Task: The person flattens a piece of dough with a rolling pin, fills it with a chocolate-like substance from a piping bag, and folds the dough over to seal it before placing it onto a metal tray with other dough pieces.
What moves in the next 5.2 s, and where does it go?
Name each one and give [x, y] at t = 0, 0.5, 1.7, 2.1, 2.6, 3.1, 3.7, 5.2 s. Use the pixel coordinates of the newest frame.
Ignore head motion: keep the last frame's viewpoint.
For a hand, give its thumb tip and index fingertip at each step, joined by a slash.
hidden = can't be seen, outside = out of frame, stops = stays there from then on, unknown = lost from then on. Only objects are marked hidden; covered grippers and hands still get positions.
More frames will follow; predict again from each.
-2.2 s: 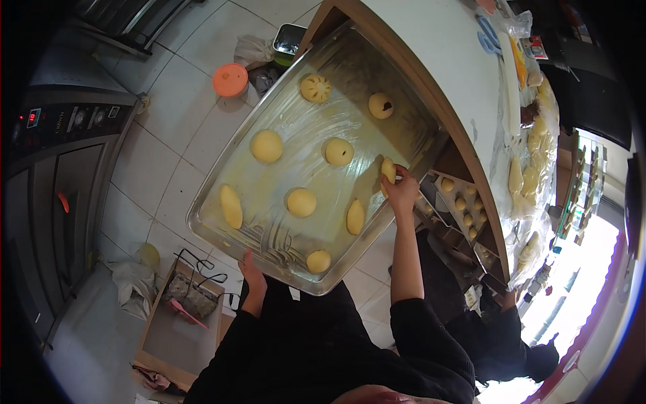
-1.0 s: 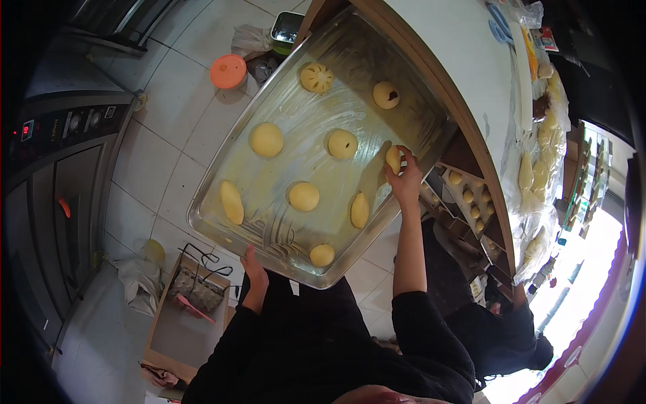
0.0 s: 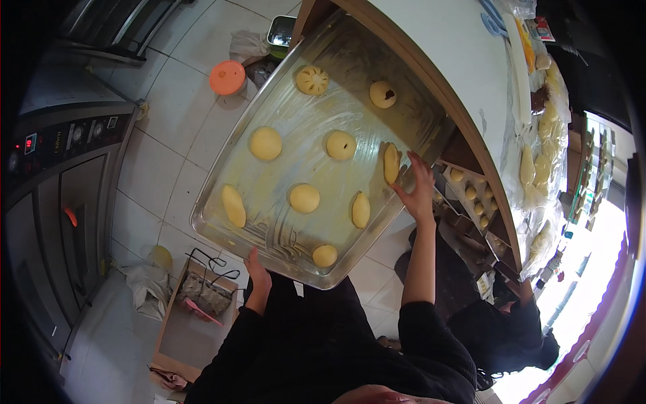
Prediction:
metal baking tray: [321, 154] [352, 124] hidden hidden hidden hidden hidden [362, 96]
white rolling pin: [519, 66] [519, 66] [519, 66] [502, 76] [577, 61] [571, 33] outside [132, 9]
round dough piece: hidden hidden [570, 106] [570, 106] [570, 106] [547, 91] [599, 127] [466, 61]
left hand: [253, 246]/[252, 241] [290, 183]/[292, 176] [486, 79]/[495, 73] [485, 55]/[498, 57] [536, 32]/[542, 29] [527, 16]/[530, 7] outside [135, 5]/[140, 7]
right hand: [396, 188]/[408, 155] [394, 238]/[413, 218] [547, 181]/[547, 185] [559, 121]/[559, 131] [580, 119]/[572, 112] [550, 90]/[550, 86] [599, 135]/[595, 119] [460, 81]/[463, 46]

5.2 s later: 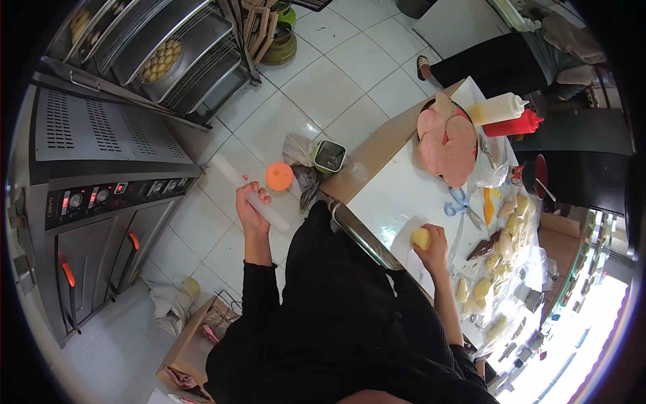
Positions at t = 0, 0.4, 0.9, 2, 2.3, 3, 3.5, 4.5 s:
white rolling pin: [250, 193] [277, 190] [263, 211] [287, 178] [293, 169] [398, 202] [424, 226] [426, 219]
round dough piece: [421, 238] [419, 241] [429, 240] [414, 227] [412, 225] [429, 239] [422, 225] [423, 221]
left hand: [249, 185]/[248, 176] [272, 181]/[270, 170] [256, 200]/[253, 188] [241, 194]/[241, 185] [287, 152]/[289, 144] [390, 210]/[407, 191] [417, 215]/[433, 192] [423, 197]/[428, 186]
right hand: [415, 249]/[424, 226] [412, 253]/[425, 228] [424, 249]/[431, 229] [409, 247]/[409, 221] [405, 236]/[419, 213] [418, 248]/[452, 228] [433, 231]/[452, 224] [444, 219]/[450, 217]

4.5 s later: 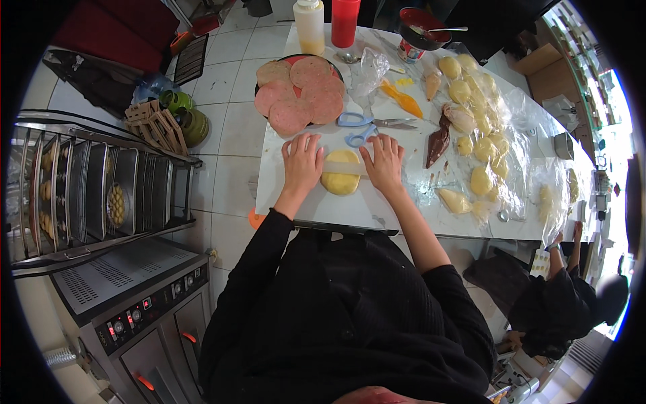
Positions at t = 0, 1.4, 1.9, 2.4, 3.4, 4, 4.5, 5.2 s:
white rolling pin: [343, 168] [205, 187] [209, 187] [227, 180] [280, 166] [295, 169] [292, 170] [297, 179]
chocolate piping bag: [438, 141] [438, 141] [438, 141] [438, 141] [440, 144] [437, 151] [382, 159] [379, 161]
left hand: [321, 153]/[318, 140] [223, 204]/[208, 200] [227, 205]/[213, 201] [242, 200]/[226, 194] [270, 198]/[259, 186] [281, 198]/[272, 183] [277, 195]/[267, 183] [269, 201]/[259, 190]
right hand: [362, 153]/[370, 146] [350, 171]/[350, 162] [352, 217]/[352, 186] [351, 174]/[353, 159] [434, 136]/[450, 136] [446, 138]/[440, 135] [377, 143]/[370, 162] [378, 143]/[374, 162]

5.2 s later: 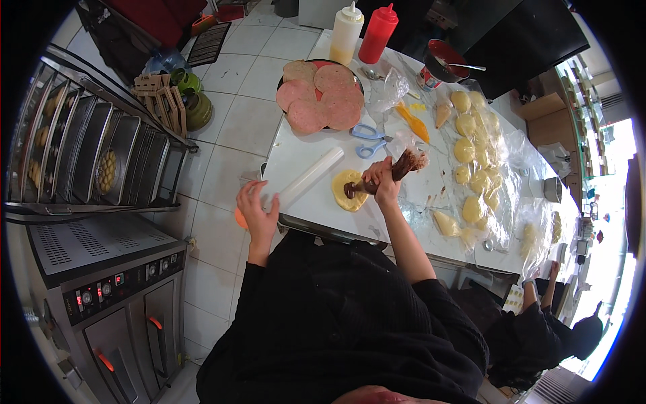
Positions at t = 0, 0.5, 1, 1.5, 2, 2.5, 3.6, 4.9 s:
chocolate piping bag: [387, 174] [392, 177] [389, 189] [394, 193] [438, 174] stops
left hand: [271, 195]/[263, 182] [289, 196]/[282, 186] [300, 200]/[302, 190] [322, 205]/[322, 182] [341, 208]/[343, 162] [341, 202]/[347, 176] [343, 192]/[350, 185] [343, 185]/[361, 184]
right hand: [388, 157]/[380, 175] [396, 160]/[385, 177] [386, 174]/[376, 192] [407, 176]/[395, 191] [434, 166]/[450, 165] [354, 201]/[357, 174] [358, 202]/[356, 192] [370, 206]/[369, 197]

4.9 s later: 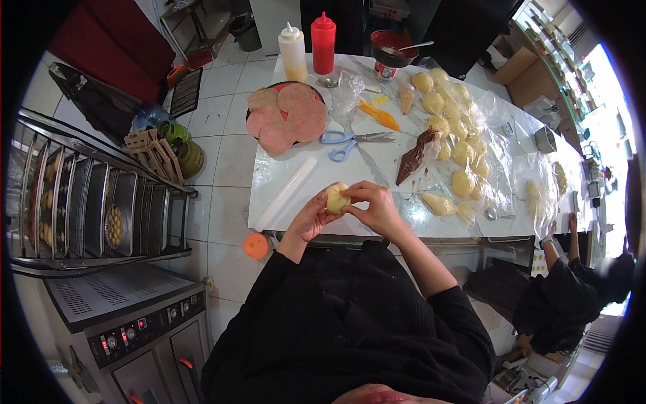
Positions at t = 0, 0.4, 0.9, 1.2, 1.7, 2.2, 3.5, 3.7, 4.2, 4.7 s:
round dough piece: [337, 198] [348, 211] [352, 204] [356, 202] [351, 200] [349, 195] [352, 203] [347, 199] stops
left hand: [322, 190]/[342, 186] [335, 199]/[353, 199] [351, 212]/[350, 189] [357, 214]/[348, 182] [342, 208]/[347, 187] [338, 200]/[343, 182] [342, 206]/[347, 185] [345, 207]/[345, 183] [332, 197]/[346, 182] [330, 197]/[341, 181]
right hand: [350, 203]/[347, 194] [358, 210]/[357, 202] [361, 204]/[363, 193] [365, 201]/[365, 192] [362, 207]/[363, 194] [360, 199]/[359, 191] [361, 202]/[361, 194] [360, 201]/[358, 192] [356, 202]/[356, 189] [360, 198]/[363, 188]

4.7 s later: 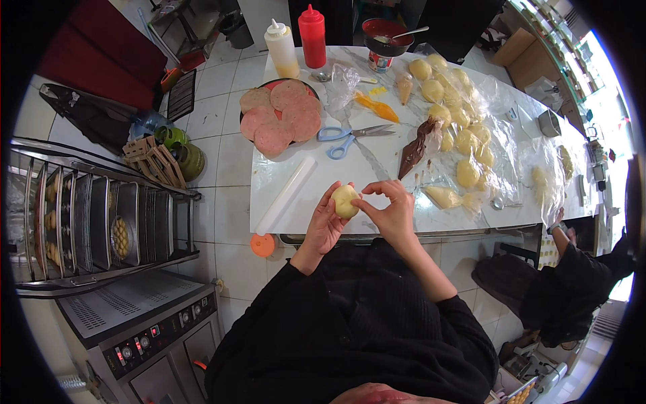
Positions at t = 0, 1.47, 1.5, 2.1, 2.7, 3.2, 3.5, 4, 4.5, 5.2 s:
round dough piece: [345, 201] [352, 204] [353, 203] [352, 204] [350, 207] [347, 204] [350, 209] [345, 206] [358, 199] [372, 197]
left hand: [330, 198]/[340, 180] [333, 198]/[347, 183] [334, 198]/[349, 184] [332, 197]/[349, 183] [340, 206]/[342, 189] [342, 208]/[342, 189] [340, 209]/[344, 187] [339, 207]/[343, 187] [363, 211]/[365, 187] [411, 165]/[412, 133]
right hand: [360, 199]/[362, 188] [363, 205]/[360, 198] [363, 206]/[360, 197] [365, 205]/[361, 197] [358, 208]/[358, 196] [356, 207]/[357, 194] [361, 210]/[356, 199] [355, 206]/[356, 196] [388, 198]/[386, 187] [417, 195]/[402, 188]

